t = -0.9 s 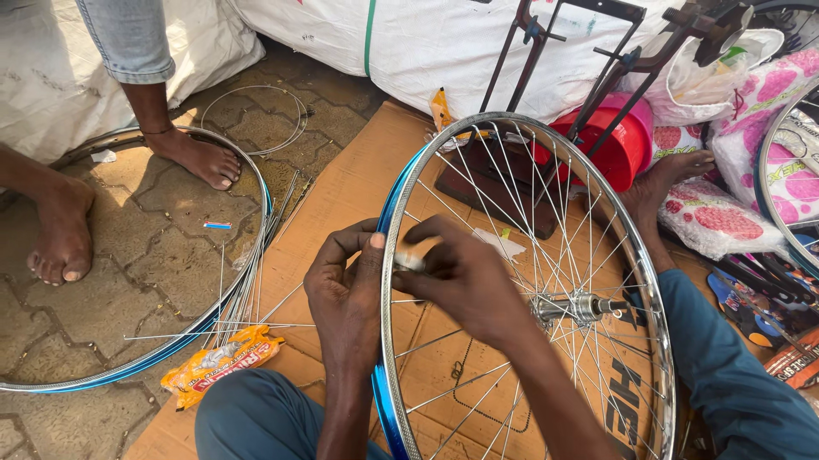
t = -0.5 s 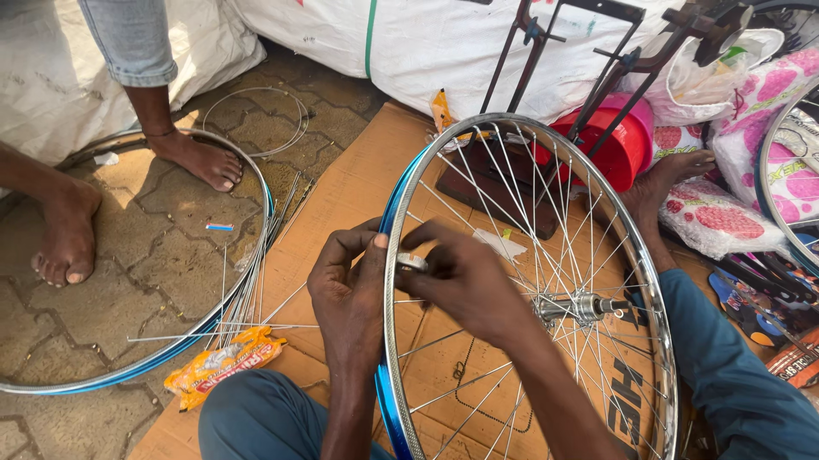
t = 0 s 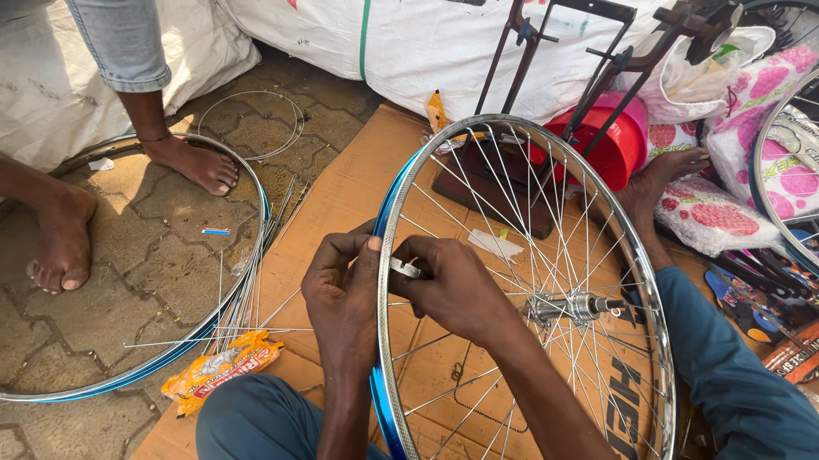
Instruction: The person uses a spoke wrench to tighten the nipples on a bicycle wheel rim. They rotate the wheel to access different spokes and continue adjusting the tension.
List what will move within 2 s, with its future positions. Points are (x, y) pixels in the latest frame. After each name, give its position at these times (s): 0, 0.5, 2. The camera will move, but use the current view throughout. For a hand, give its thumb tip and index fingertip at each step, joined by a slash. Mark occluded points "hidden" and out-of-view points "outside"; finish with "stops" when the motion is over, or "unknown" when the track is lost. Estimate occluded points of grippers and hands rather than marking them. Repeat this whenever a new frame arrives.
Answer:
round metal spoke wrench: (406, 268) (404, 269) (422, 299)
left hand: (377, 245)/(381, 252) (376, 242)/(381, 250) (375, 242)/(371, 226)
right hand: (402, 293)/(409, 286) (385, 291)/(387, 269) (424, 325)/(410, 269)

